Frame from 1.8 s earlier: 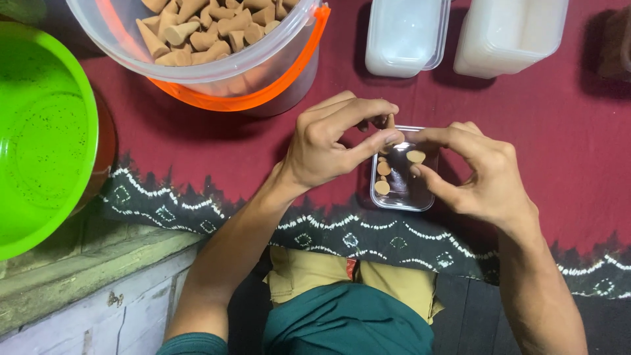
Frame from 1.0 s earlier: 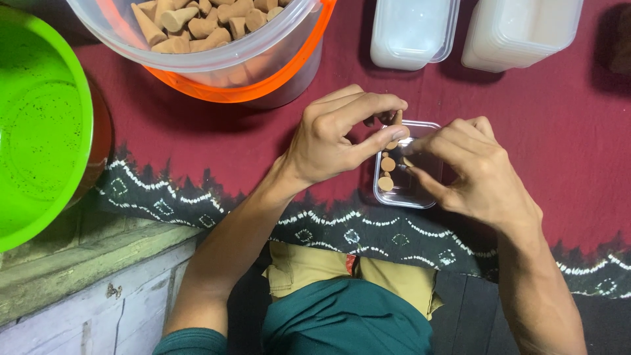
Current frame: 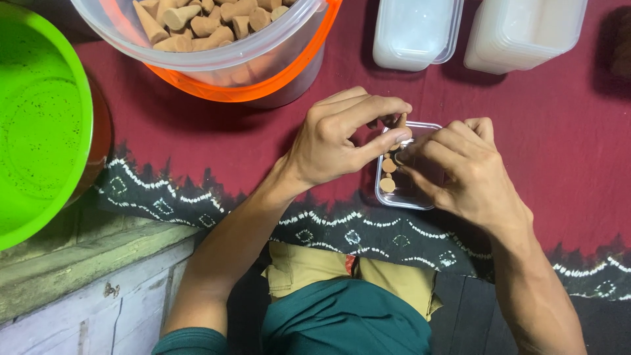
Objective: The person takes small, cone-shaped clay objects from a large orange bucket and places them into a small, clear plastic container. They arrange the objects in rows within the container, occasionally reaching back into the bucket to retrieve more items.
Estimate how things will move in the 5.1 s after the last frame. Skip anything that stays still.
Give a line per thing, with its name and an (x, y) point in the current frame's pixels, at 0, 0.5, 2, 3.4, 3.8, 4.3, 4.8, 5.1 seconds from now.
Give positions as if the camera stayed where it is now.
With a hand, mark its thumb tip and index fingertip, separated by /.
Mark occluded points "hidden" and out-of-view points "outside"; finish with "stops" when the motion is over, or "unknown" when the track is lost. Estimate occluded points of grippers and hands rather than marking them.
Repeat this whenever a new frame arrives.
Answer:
brown clay cone: hidden hidden hidden (427, 166) (413, 172) (436, 160) (426, 157) (425, 162)
left hand: (410, 131)/(407, 113) (410, 132)/(407, 113) (410, 135)/(406, 116) (407, 151)/(408, 144) (407, 150)/(406, 143) (410, 157)/(409, 148) (411, 147)/(415, 143) (414, 151)/(416, 141)
right hand: (403, 169)/(414, 157) (402, 167)/(413, 154) (404, 168)/(419, 158) (424, 173)/(424, 159) (408, 182)/(415, 169) (446, 164)/(447, 153) (423, 173)/(438, 155) (421, 172)/(426, 146)

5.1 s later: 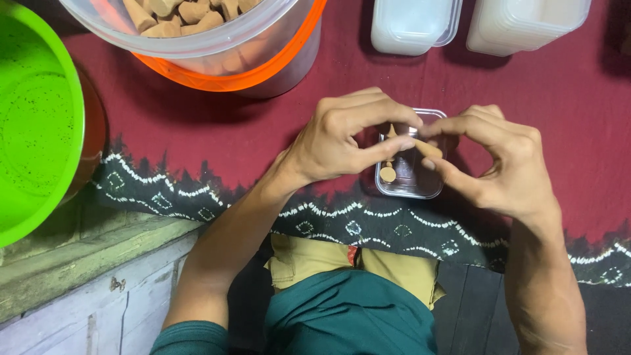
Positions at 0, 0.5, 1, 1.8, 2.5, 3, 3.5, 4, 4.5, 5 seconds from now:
brown clay cone: (427, 149) (415, 158) (408, 154) (410, 156) hidden hidden hidden hidden hidden hidden
left hand: (415, 138)/(418, 127) (407, 119)/(403, 116) stops
right hand: (423, 160)/(428, 133) (412, 179)/(419, 162) (406, 171)/(418, 164) (408, 168)/(421, 160) (408, 163)/(418, 156) (418, 158)/(426, 165) (415, 156)/(428, 166) (413, 158)/(427, 164) (408, 157)/(424, 163) (414, 157)/(426, 165)

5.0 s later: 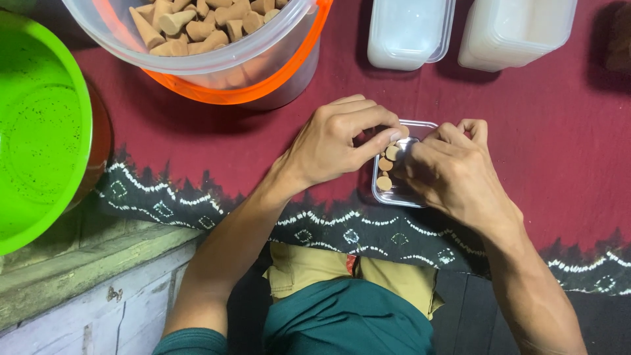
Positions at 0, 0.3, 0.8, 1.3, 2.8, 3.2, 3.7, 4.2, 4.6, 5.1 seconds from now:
right hand: (409, 166)/(421, 174) (409, 166)/(424, 176) (413, 173)/(426, 171) (398, 176)/(431, 175) (415, 170)/(426, 180) (408, 172)/(421, 181) (404, 170)/(417, 180) (408, 167)/(425, 179) (423, 171)/(422, 163) (405, 180)/(411, 161)

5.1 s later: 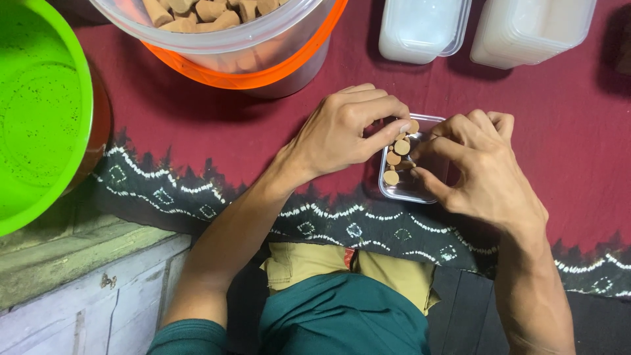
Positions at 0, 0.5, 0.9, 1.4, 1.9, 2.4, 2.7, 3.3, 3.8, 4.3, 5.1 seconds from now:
left hand: (412, 125)/(405, 122) (410, 124)/(405, 124) (410, 125)/(403, 122) (410, 124)/(404, 123) (409, 125)/(403, 122) (410, 125)/(404, 122) (409, 126)/(402, 121) (389, 122)/(389, 120) outside outside outside
right hand: (412, 175)/(419, 156) (417, 171)/(416, 158) (425, 167)/(419, 156) (407, 165)/(420, 151) (407, 165)/(414, 151) (409, 166)/(414, 151) (419, 165)/(424, 154) (423, 158)/(424, 156) outside outside outside

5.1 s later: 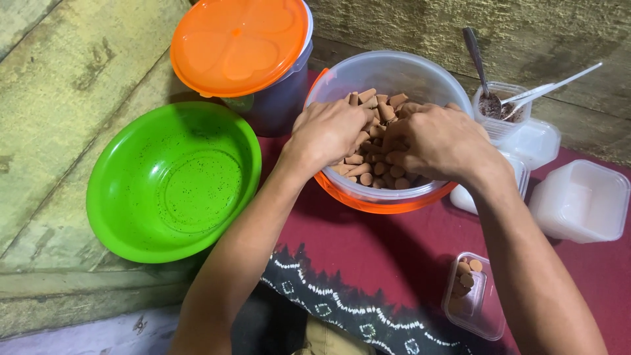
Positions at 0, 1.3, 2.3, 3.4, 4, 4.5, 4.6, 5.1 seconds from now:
pale tan clay cone: hidden hidden hidden hidden (438, 200) (492, 328) (502, 340) (489, 342)
brown clay cone: hidden hidden hidden hidden hidden (516, 320) (525, 336) (516, 334)
left hand: (348, 145)/(361, 130) (352, 139)/(351, 126) (367, 102)/(367, 97) (379, 89)/(379, 89) (426, 201)/(444, 199) (478, 329)/(485, 322) (490, 342)/(500, 339) (481, 347)/(486, 342)
right hand: (393, 157)/(395, 149) (397, 131)/(401, 123) (406, 118)/(411, 105) (404, 113)/(406, 105) (463, 123)/(458, 108) (517, 332)/(515, 314) (520, 344)/(523, 328) (514, 344)/(518, 328)

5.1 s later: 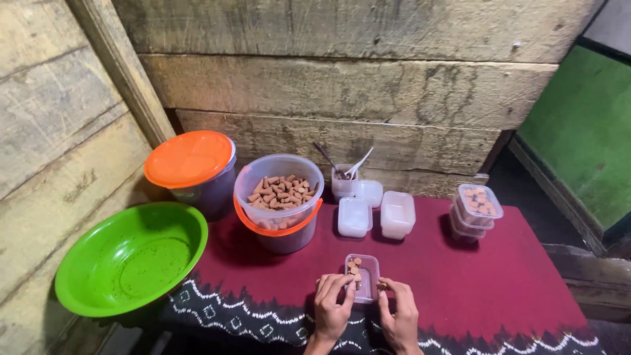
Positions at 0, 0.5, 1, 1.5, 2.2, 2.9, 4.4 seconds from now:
pale tan clay cone: (355, 277) (356, 280) (355, 279) (353, 277) (353, 278) (353, 277) (355, 249)
brown clay cone: (382, 285) (378, 288) (378, 286) (379, 296) (377, 287) (375, 286) (370, 258)
left hand: (353, 282)/(354, 278) (354, 283)/(355, 279) (352, 281)/(353, 277) (350, 278)/(351, 275) (350, 280)/(350, 277) (351, 279)/(350, 271) (353, 251)/(353, 247)
right hand: (383, 292)/(381, 281) (379, 296)/(378, 283) (380, 293)/(377, 282) (380, 300)/(378, 288) (380, 290)/(376, 281) (377, 291)/(375, 281) (369, 261)/(373, 254)

